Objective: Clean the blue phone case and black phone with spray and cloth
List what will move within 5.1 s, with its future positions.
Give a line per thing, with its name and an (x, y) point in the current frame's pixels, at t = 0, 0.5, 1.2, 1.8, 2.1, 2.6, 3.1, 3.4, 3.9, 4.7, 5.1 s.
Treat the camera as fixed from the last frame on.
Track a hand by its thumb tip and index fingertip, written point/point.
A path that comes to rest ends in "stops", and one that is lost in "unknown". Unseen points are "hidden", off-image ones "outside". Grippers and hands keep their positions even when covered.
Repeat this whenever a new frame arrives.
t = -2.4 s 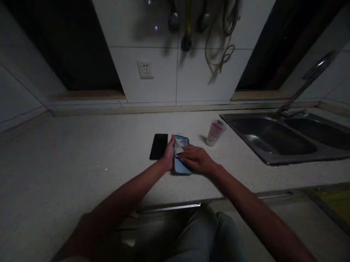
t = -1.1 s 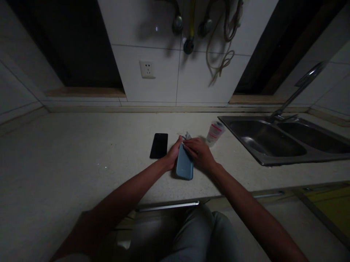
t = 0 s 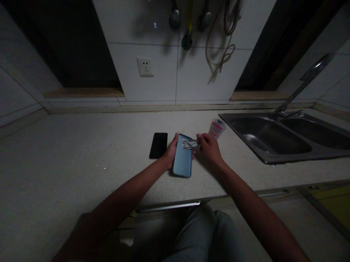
blue phone case: (183, 156) (182, 154) (182, 161) (185, 165) (181, 155) (180, 160) (181, 160) (179, 153) (181, 156) stops
small white cloth: (190, 144) (197, 146) (191, 141) (180, 143) (175, 158) (188, 150) (181, 141) (171, 158) (182, 168) (187, 158) (196, 153)
left hand: (178, 134)/(193, 141) (186, 136)/(188, 142) (183, 141)/(186, 141) (178, 138)/(189, 140) (172, 136)/(183, 135) (175, 135)/(186, 136) (176, 135)/(188, 137) (173, 134)/(184, 136) (174, 134)/(183, 139) (172, 135)/(181, 136) (170, 133)/(185, 136)
right hand: (197, 134)/(199, 143) (199, 132)/(198, 139) (189, 143)/(190, 143) (179, 153)/(174, 152) (180, 171)/(174, 172) (193, 139)/(190, 143) (182, 152)/(177, 148) (174, 167)/(165, 164) (191, 184)/(179, 179) (189, 169)/(185, 162) (197, 145)/(193, 143)

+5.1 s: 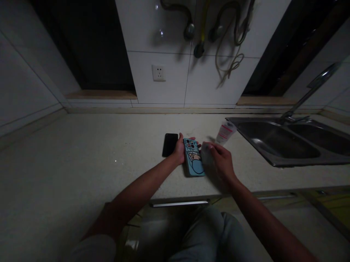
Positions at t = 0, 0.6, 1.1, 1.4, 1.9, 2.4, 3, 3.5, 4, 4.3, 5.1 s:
blue phone case: (194, 156) (185, 145) (189, 154) (189, 159) (189, 157) (187, 153) (183, 151) (187, 155) (195, 154) (200, 154) (205, 155)
small white cloth: (207, 152) (193, 161) (179, 169) (188, 142) (194, 147) (201, 152) (202, 163) (203, 174) (210, 170) (217, 163) (204, 150)
left hand: (181, 134)/(195, 136) (178, 133)/(194, 136) (183, 132)/(194, 136) (184, 133)/(195, 136) (186, 134)/(192, 140) (180, 130)/(191, 133) (173, 130)/(181, 133) (177, 130)/(184, 135) unknown
right hand: (208, 144)/(204, 143) (188, 159)/(180, 158) (191, 178)/(181, 179) (192, 156)/(183, 154) (189, 138)/(184, 138) (203, 146)/(198, 144) (191, 172)/(186, 169) (197, 173)/(193, 164) (208, 162)/(206, 160) (216, 158)/(215, 155) (201, 141)/(201, 141)

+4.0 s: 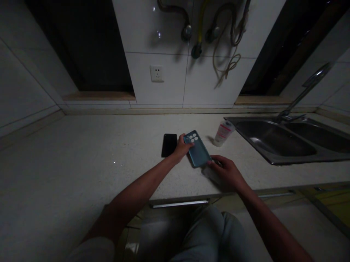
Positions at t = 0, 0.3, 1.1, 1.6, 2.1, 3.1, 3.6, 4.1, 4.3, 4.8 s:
blue phone case: (195, 153) (199, 153) (204, 154) stops
black phone with white back: (169, 145) (169, 145) (165, 144) (173, 147) (180, 144) (190, 147) stops
small white cloth: (209, 170) (216, 163) (204, 149) (203, 147) (202, 148) (204, 143) (189, 134) (187, 146) (188, 159) (190, 143)
right hand: (208, 162)/(206, 160) (215, 158)/(214, 155) (201, 141)/(200, 141) (203, 139)/(201, 139) (203, 139)/(201, 139) (206, 135)/(207, 133) (188, 131)/(187, 132) (185, 156)/(177, 154) (191, 171)/(180, 169) (196, 152)/(187, 147)

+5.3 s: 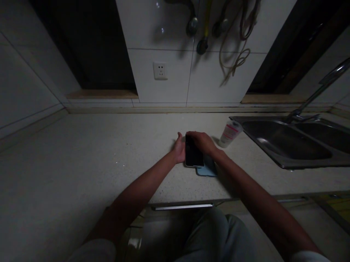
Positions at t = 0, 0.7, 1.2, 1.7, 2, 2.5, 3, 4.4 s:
black phone with white back: (194, 151) (194, 149) (188, 144) (190, 146) (188, 143) (186, 142) hidden (189, 151)
small white cloth: hidden hidden (185, 151) (187, 138) (187, 154) (193, 145) (190, 141) (182, 135)
left hand: (180, 133)/(198, 137) (184, 132)/(199, 137) (177, 131)/(193, 134) stops
right hand: (193, 138)/(185, 134) (201, 137)/(193, 134) (189, 162)/(178, 161) (193, 149)/(181, 144) (194, 164)/(182, 163) (206, 154)/(193, 150) (197, 140)/(184, 137) (189, 141)/(181, 139)

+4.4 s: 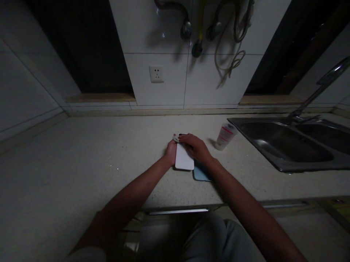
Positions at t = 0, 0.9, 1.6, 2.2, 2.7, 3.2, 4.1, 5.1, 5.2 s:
blue phone case: (202, 172) (202, 172) (202, 172) (202, 172) (202, 172) (202, 172) (202, 172) (203, 164) (202, 164)
black phone with white back: (184, 154) (178, 148) (176, 146) (175, 144) (180, 149) (183, 153) (178, 146) (183, 150) (184, 153)
small white cloth: (177, 138) (176, 148) (178, 156) (168, 159) (177, 141) (188, 135) (192, 136) (205, 145) (203, 144)
left hand: (180, 136)/(191, 138) (169, 135)/(184, 133) (165, 136)/(177, 132) (164, 136)/(177, 132) (173, 135)/(185, 135) (179, 135)/(191, 139) (168, 133)/(182, 132) (188, 139)/(184, 138) (190, 143)/(184, 138)
right hand: (184, 144)/(176, 142) (182, 152)/(179, 152) (184, 157)/(184, 157) (174, 162)/(173, 162) (182, 146)/(180, 147) (192, 137)/(190, 137) (193, 136)/(196, 138) (203, 150)/(207, 148) (205, 149)/(205, 149)

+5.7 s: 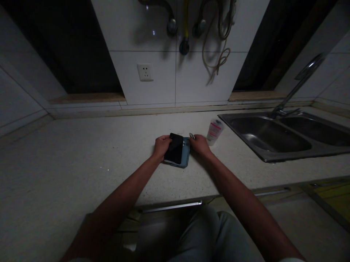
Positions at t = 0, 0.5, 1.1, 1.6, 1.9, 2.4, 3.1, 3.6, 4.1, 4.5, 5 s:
blue phone case: (184, 153) (175, 151) (174, 150) (175, 151) (175, 152) (174, 148) (173, 142) (173, 146) (176, 152) stops
black phone with white back: (174, 148) (174, 148) (174, 148) (175, 150) (175, 150) (174, 147) (173, 140) (173, 144) (176, 151) stops
small white cloth: (192, 136) (187, 136) (186, 137) (187, 137) (187, 136) (183, 140) (186, 142) (187, 137) (190, 139) hidden hidden
left hand: (172, 140)/(173, 137) (172, 140)/(173, 135) (172, 137)/(169, 136) (173, 133)/(173, 138) (173, 133)/(172, 138) (166, 134)/(169, 135) (166, 135)/(165, 134) (167, 137)/(166, 135) (174, 141)/(173, 142) (170, 142)/(165, 144) (159, 141)/(157, 143)
right hand: (190, 138)/(190, 142) (183, 137)/(183, 143) (178, 140)/(184, 143) (178, 141)/(184, 142) (178, 141)/(185, 142) (176, 143)/(182, 147) (176, 152)/(181, 151) (182, 137)/(187, 143) (190, 139)/(191, 136) (182, 140)/(182, 142) (189, 138)/(189, 141)

